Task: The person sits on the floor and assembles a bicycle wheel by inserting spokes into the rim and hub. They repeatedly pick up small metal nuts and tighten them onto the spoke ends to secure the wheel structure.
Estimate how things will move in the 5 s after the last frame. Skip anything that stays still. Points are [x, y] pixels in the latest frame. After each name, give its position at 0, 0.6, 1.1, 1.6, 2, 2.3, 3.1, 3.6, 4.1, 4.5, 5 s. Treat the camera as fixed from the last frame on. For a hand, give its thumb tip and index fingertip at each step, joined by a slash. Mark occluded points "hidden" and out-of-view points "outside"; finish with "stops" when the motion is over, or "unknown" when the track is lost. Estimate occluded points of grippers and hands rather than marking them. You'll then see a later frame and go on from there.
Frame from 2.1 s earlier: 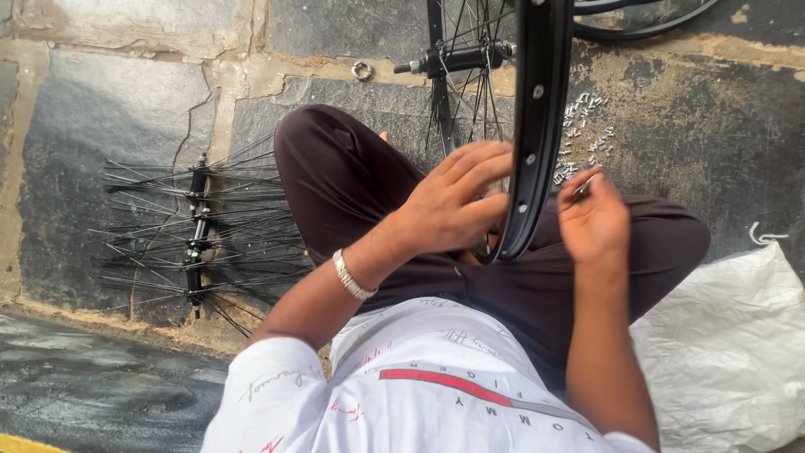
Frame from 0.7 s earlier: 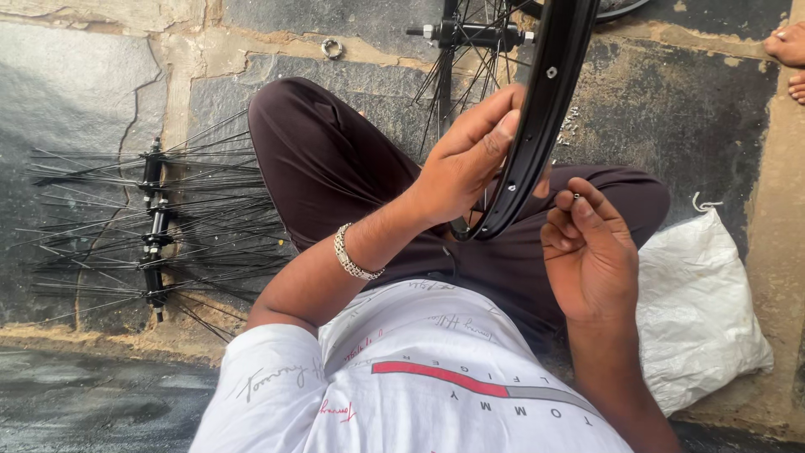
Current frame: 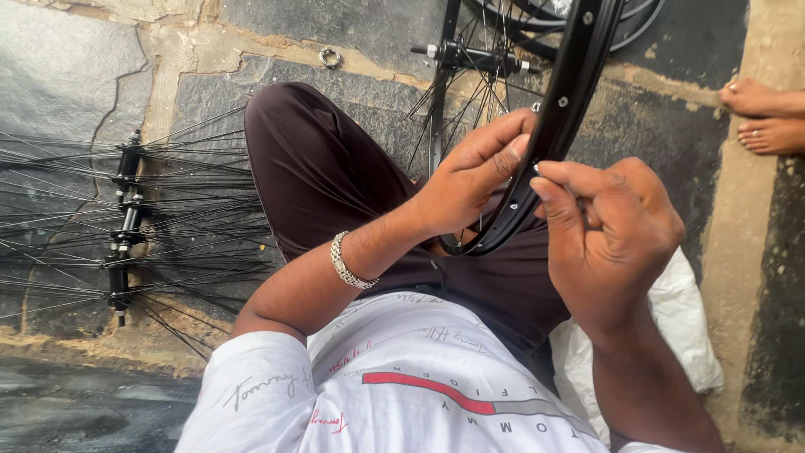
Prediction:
black spoked bicycle wheel: [562, 103] [571, 87] [578, 100] [577, 109] [571, 114] [572, 115] [566, 122] [558, 130] [586, 111] [619, 127] [635, 134]
left hand: [521, 141]/[533, 163] [524, 153]/[547, 157] [535, 150]/[564, 148] [536, 153]/[560, 150] [532, 151]/[568, 135] [542, 149]/[578, 141] [537, 142]/[565, 152] [538, 145]/[560, 168] [563, 108]/[591, 78] [624, 52]/[639, 46] [463, 125]/[449, 135]
right hand: [538, 175]/[553, 167] [532, 176]/[551, 174] [542, 174]/[561, 171] [549, 179]/[567, 174] [552, 175]/[574, 178] [556, 169]/[569, 173] [585, 208]/[576, 209] [479, 296]/[466, 295] [532, 261]/[513, 235] [560, 201]/[551, 181] [588, 196]/[580, 193]

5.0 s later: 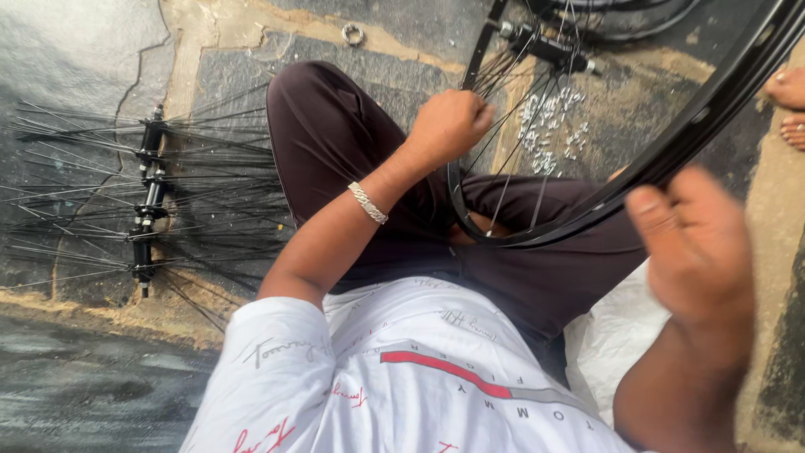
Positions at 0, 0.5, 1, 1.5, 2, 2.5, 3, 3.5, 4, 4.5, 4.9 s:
black spoked bicycle wheel: [692, 126] [664, 119] [671, 116] [686, 121] [658, 121] [678, 126] [641, 130] [642, 125] [644, 124] [646, 121] [654, 119]
left hand: [493, 109]/[477, 120] [510, 70]/[496, 77] [517, 57]/[501, 75] [497, 68]/[495, 60] [524, 73]/[509, 48] [573, 128]/[577, 143] [617, 133]/[626, 136] [618, 129]/[626, 143] [622, 129]/[630, 144] [621, 131]/[623, 142] [625, 135]/[632, 141]
right hand: [631, 190]/[622, 187] [631, 173]/[619, 169] [639, 167]/[629, 162] [679, 141]/[664, 147] [741, 78]/[733, 124] [687, 139]/[688, 140] [653, 181]/[653, 158] [531, 263]/[517, 266] [494, 284]/[481, 282] [547, 254]/[535, 247] [637, 227]/[634, 208]

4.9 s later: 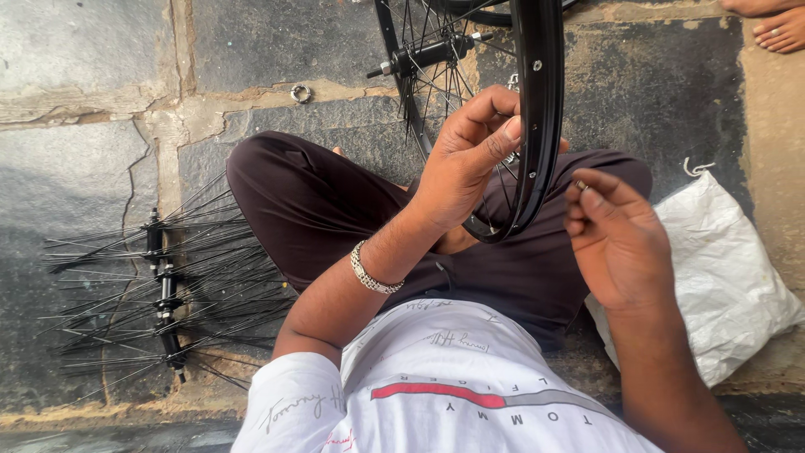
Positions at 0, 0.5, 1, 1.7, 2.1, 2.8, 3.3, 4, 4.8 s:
black spoked bicycle wheel: [541, 101] [542, 86] [549, 81] [545, 82] [544, 86] [543, 82] [548, 80] [546, 77] [538, 86]
small silver spoke nut: [581, 186] [545, 139] [535, 139] [534, 141] [536, 143] hidden hidden hidden hidden
left hand: [519, 124]/[532, 125] [518, 127]/[529, 134] [519, 130]/[532, 131] [519, 127]/[552, 126] [519, 137]/[544, 130] [518, 133]/[540, 135] [521, 131]/[537, 135] [517, 119]/[546, 125] [514, 123]/[542, 135]
right hand: [590, 196]/[583, 178] [550, 146]/[565, 140] [535, 145]/[552, 139] [550, 148]/[549, 129] [551, 142]/[558, 139] [545, 138]/[554, 133] [539, 137]/[556, 131] [544, 131]/[552, 127] [540, 153]/[546, 138]

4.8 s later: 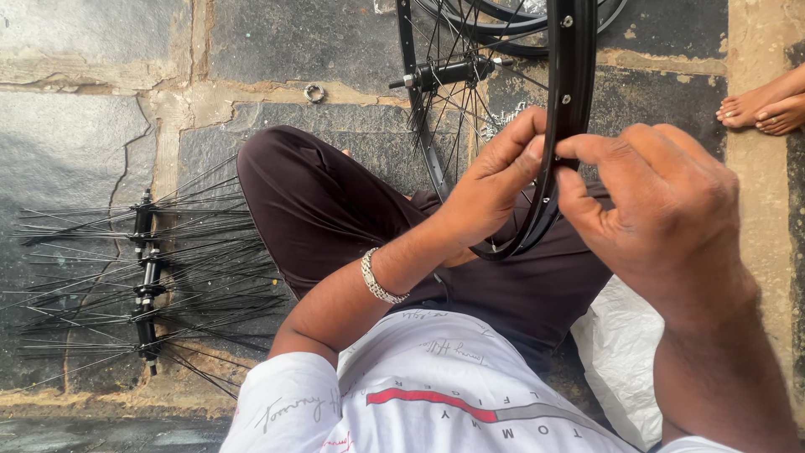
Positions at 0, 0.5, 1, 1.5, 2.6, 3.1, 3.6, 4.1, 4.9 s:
black spoked bicycle wheel: [569, 107] [563, 106] [560, 111] [572, 109] [551, 136] [537, 133] [548, 131] [551, 132] [560, 130]
small silver spoke nut: hidden hidden hidden hidden [594, 185] [561, 203] [544, 197] hidden hidden
left hand: [544, 139]/[565, 154] [538, 138]/[568, 143] [534, 139]/[557, 141] [540, 152]/[559, 134] [526, 198]/[540, 194] [520, 179]/[529, 187] [525, 180]/[539, 176] [527, 186]/[543, 175] [533, 187]/[562, 179]
right hand: [569, 167]/[578, 153] [629, 179]/[648, 177] [503, 320]/[492, 317] [574, 228]/[565, 221] [593, 191]/[589, 185] [561, 207]/[574, 202] [539, 198]/[557, 192] [546, 198]/[560, 184] [556, 195]/[563, 191]

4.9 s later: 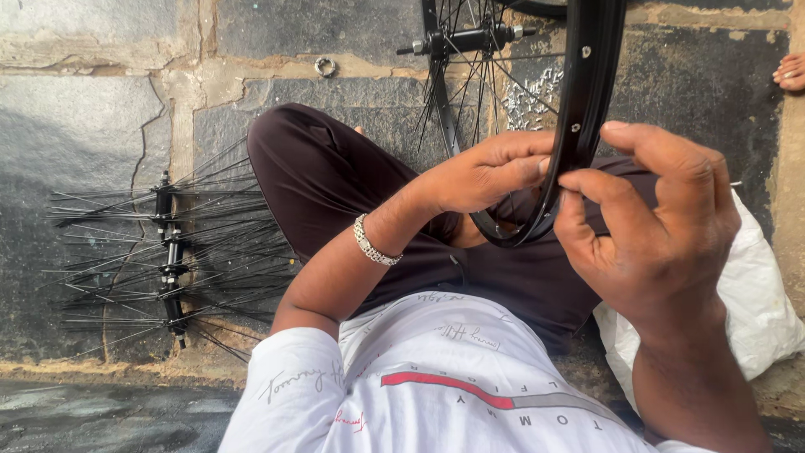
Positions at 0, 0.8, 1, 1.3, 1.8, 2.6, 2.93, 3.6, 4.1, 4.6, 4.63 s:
black spoked bicycle wheel: [582, 101] [592, 108] [585, 108] [584, 110] [580, 109] [578, 108] [579, 107] [591, 94] [608, 96] [602, 110] [600, 111]
left hand: [548, 166]/[584, 156] [554, 167]/[590, 142] [555, 164]/[589, 150] [546, 168]/[580, 148] [542, 169]/[577, 149] [545, 162]/[583, 144] [544, 164]/[582, 148] [546, 154]/[580, 143] [584, 72]/[624, 44] [465, 119]/[443, 144] [472, 123]/[448, 152]
right hand: [571, 177]/[578, 174] [574, 177]/[590, 170] [573, 179]/[589, 172] [568, 182]/[593, 176] [567, 182]/[590, 174] [567, 184]/[586, 179] [573, 193]/[588, 182] [476, 245]/[521, 201] [483, 237]/[485, 232] [496, 220]/[500, 196] [495, 221]/[497, 192]

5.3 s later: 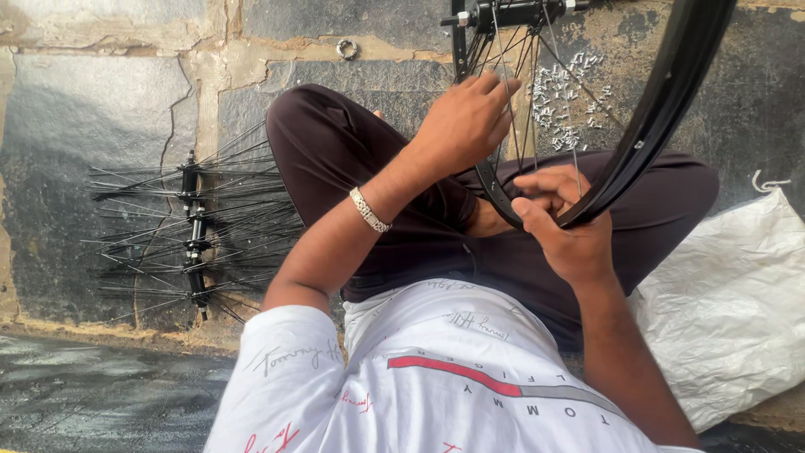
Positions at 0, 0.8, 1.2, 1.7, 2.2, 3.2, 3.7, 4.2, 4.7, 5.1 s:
black spoked bicycle wheel: [654, 113] [652, 113] [653, 108] [601, 88] [495, 3] [565, 35] [577, 12] outside stops
left hand: [509, 113]/[512, 83] [492, 46]/[490, 43] [510, 81]/[501, 64] [552, 83]/[567, 96] [578, 176]/[583, 170] [555, 147]/[582, 154] [544, 145]/[573, 146] [551, 139]/[569, 156] [555, 140]/[576, 152] [556, 137]/[569, 152]
right hand: [520, 205]/[519, 187] [531, 193]/[526, 182] [552, 163]/[545, 152] [520, 193]/[523, 178] [557, 255]/[550, 205] [564, 124]/[573, 120] [560, 123]/[571, 116] [559, 123]/[566, 121] [562, 105]/[558, 105] [563, 98]/[567, 88]

